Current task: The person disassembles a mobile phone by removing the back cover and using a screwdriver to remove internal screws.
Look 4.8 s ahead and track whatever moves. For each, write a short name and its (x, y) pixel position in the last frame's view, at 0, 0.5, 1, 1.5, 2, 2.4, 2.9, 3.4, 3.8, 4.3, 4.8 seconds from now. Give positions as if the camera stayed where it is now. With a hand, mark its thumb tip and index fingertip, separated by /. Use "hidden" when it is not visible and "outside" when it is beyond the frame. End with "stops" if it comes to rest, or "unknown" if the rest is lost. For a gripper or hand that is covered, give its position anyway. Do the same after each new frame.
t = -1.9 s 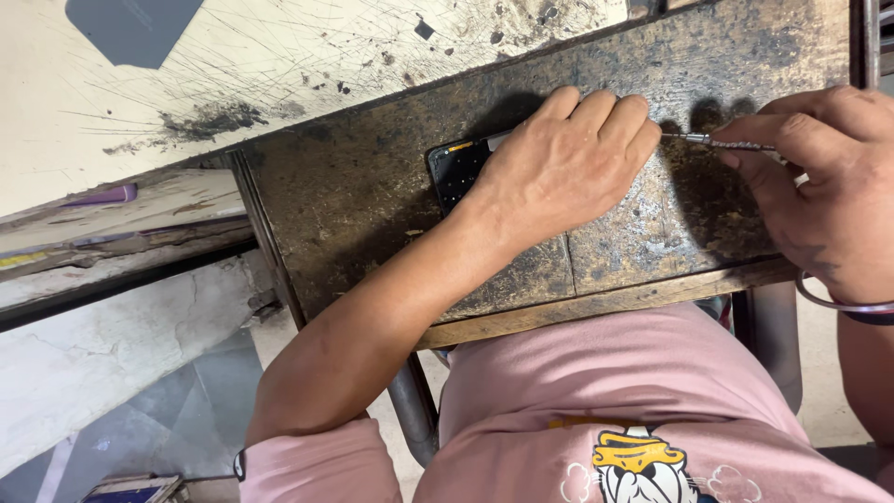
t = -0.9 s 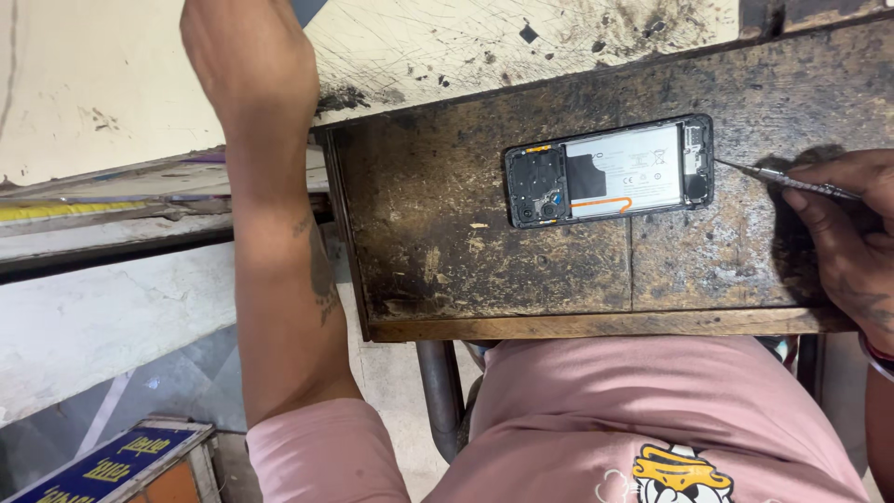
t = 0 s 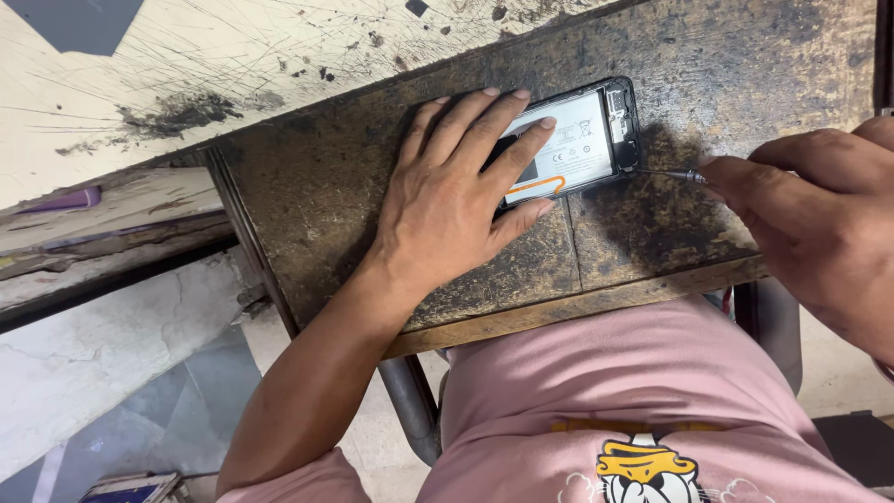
metal precision screwdriver: (696, 176) (695, 175) (678, 173) (663, 171) (695, 173) (717, 155) (697, 166) (695, 165) (700, 164) (691, 169) (691, 136)
right hand: (728, 188)/(711, 165) (695, 194)/(664, 175) (724, 188)/(660, 168) (728, 181)/(681, 166) (734, 188)/(673, 161) (742, 198)/(697, 170) (725, 175)/(703, 151) (725, 174)/(706, 154) (729, 178)/(712, 156) (730, 179)/(710, 159) (702, 152)/(695, 127)

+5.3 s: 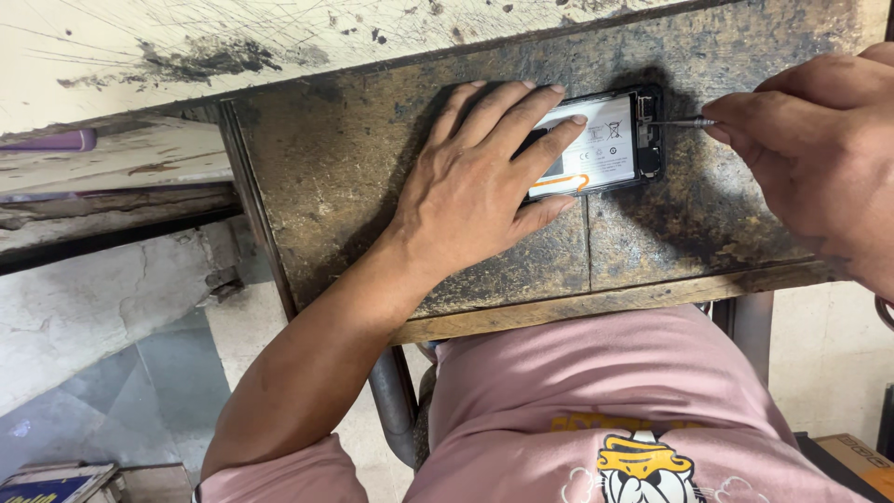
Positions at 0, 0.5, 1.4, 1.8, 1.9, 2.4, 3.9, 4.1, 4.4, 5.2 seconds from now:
metal precision screwdriver: (701, 122) (674, 122) (695, 115) (709, 104) (712, 105) (735, 104) (729, 110) (734, 100) (763, 84) (736, 138)
opened phone with exposed battery: (566, 144) (564, 147) (566, 147) (564, 144) (564, 145) (565, 147) (550, 139) (550, 139) (543, 140) (578, 145)
left hand: (563, 207)/(573, 123) (564, 207)/(569, 124) (567, 206)/(573, 127) (567, 207)/(570, 124) (565, 207)/(569, 125) (568, 207)/(574, 125) outside outside (494, 174)/(492, 98) (503, 235)/(504, 107)
right hand: (712, 128)/(717, 106) (714, 137)/(727, 99) (745, 137)/(684, 110) (738, 138)/(684, 105) (731, 133)/(679, 101) (712, 145)/(709, 100) (724, 120)/(736, 132) (735, 117)/(745, 125) (755, 103)/(779, 92) (749, 142)/(744, 119)

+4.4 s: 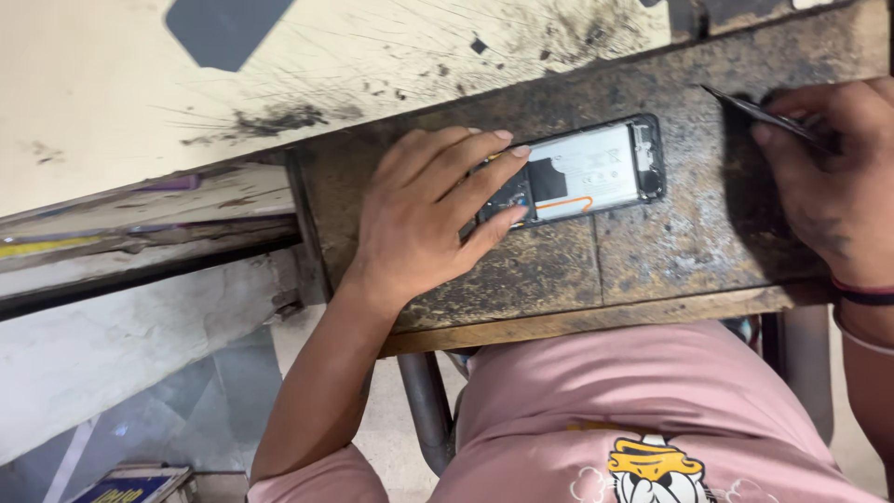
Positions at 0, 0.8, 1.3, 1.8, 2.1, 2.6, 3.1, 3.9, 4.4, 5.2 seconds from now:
metal precision screwdriver: (771, 119) (745, 169) (592, 188) (587, 183) (584, 181) (579, 176) (586, 173) (598, 169) (650, 180) (657, 185)
opened phone with exposed battery: (566, 173) (599, 178) (605, 179) (563, 184) (554, 186) (583, 181) (586, 183) (598, 177) (582, 173) (584, 176)
left hand: (512, 202)/(507, 139) (522, 257)/(519, 145) (529, 263)/(526, 148) (530, 260)/(525, 145) (526, 263)/(523, 146) (526, 257)/(527, 157) (529, 253)/(528, 155) (542, 201)/(535, 178) (524, 186)/(531, 181) (506, 132)/(500, 126)
right hand: (765, 136)/(788, 126) (758, 172)/(753, 152) (632, 199)/(595, 174) (623, 219)/(589, 187) (612, 206)/(588, 180) (608, 199)/(594, 170) (616, 200)/(590, 172) (674, 184)/(611, 167) (664, 187)/(663, 180) (664, 198)/(667, 183)

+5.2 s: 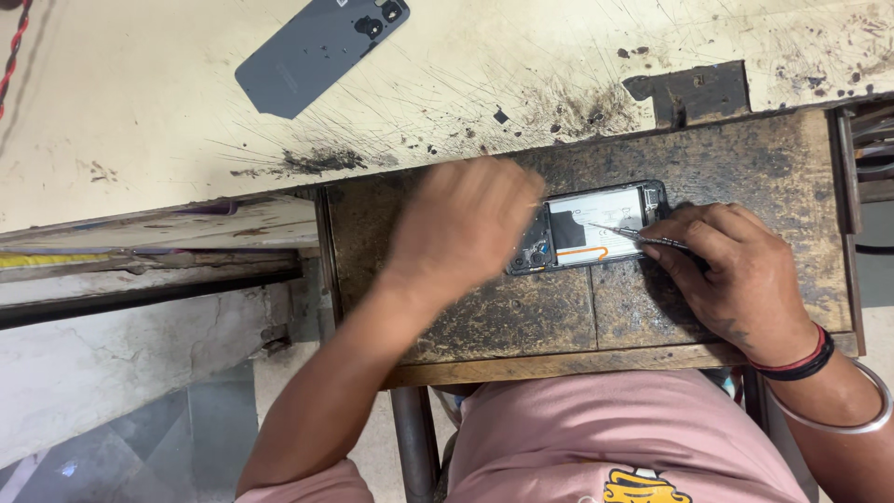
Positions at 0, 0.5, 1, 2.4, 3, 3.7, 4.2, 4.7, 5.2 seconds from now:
metal precision screwdriver: (645, 238) (646, 234) (657, 222) hidden hidden (571, 201) (567, 215) (637, 221) (663, 223)
opened phone with exposed battery: (584, 228) (584, 228) (584, 228) (550, 244) (569, 238) (577, 237) (579, 233) stops
left hand: (520, 183)/(514, 178) (285, 47)/(289, 48) (491, 218)/(476, 172) (512, 303)/(509, 204) (513, 301)/(519, 210) (520, 294)/(516, 209) (535, 238)/(524, 214) (360, 126)/(363, 114) unknown
right hand: (651, 249)/(653, 236) (655, 245)/(656, 235) (655, 231)/(655, 213) (595, 213)/(587, 195) (599, 208)/(585, 184) (616, 221)/(572, 208) (603, 225)/(580, 207) (647, 231)/(642, 219) (658, 230)/(664, 222)

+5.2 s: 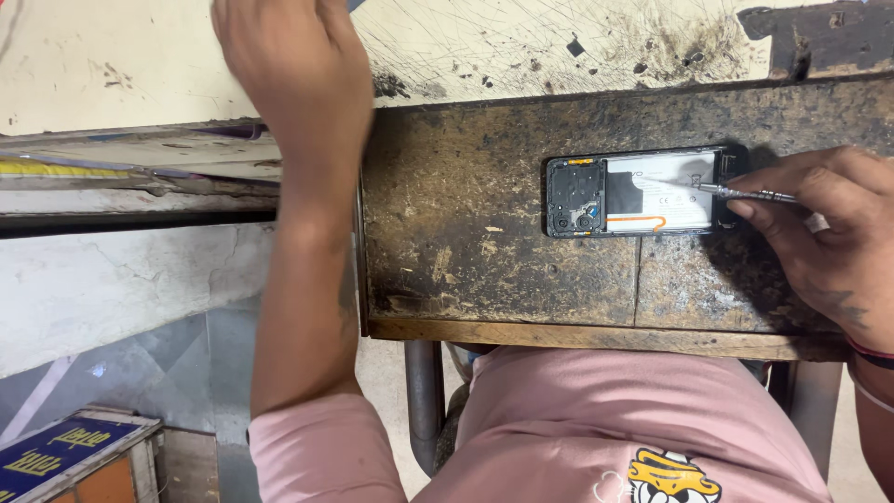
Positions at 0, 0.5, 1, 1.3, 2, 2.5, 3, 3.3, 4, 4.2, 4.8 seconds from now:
metal precision screwdriver: (740, 193) (632, 165) (604, 158) (602, 158) (596, 157) (593, 156) (602, 153) (607, 165) (671, 205) (674, 199) (693, 191)
opened phone with exposed battery: (644, 191) (634, 195) (625, 195) (575, 212) (581, 216) (592, 207) (598, 205) (631, 198) (642, 191) stops
right hand: (732, 200)/(743, 191) (663, 170)/(654, 145) (640, 163)/(614, 146) (621, 191)/(593, 173) (630, 177)/(607, 157) (640, 170)/(617, 147) (646, 187)/(605, 169) (663, 176)/(620, 153) (688, 213)/(694, 202) (694, 214)/(700, 203) (701, 206)/(715, 201)

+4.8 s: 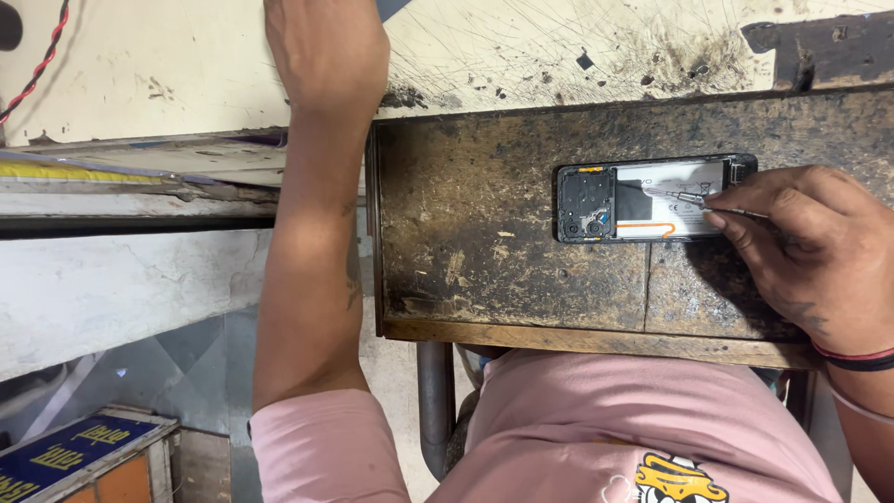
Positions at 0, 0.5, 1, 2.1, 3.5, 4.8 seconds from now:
metal precision screwdriver: (705, 201) (731, 195) (649, 183) (619, 179) hidden hidden
opened phone with exposed battery: (655, 198) (655, 198) (646, 203) (636, 203) (590, 215) (597, 205)
right hand: (713, 216)/(727, 210) (721, 207)/(732, 195) (679, 195)/(676, 171) (661, 184)/(639, 171) (617, 173)/(567, 145) (615, 167)/(579, 137)

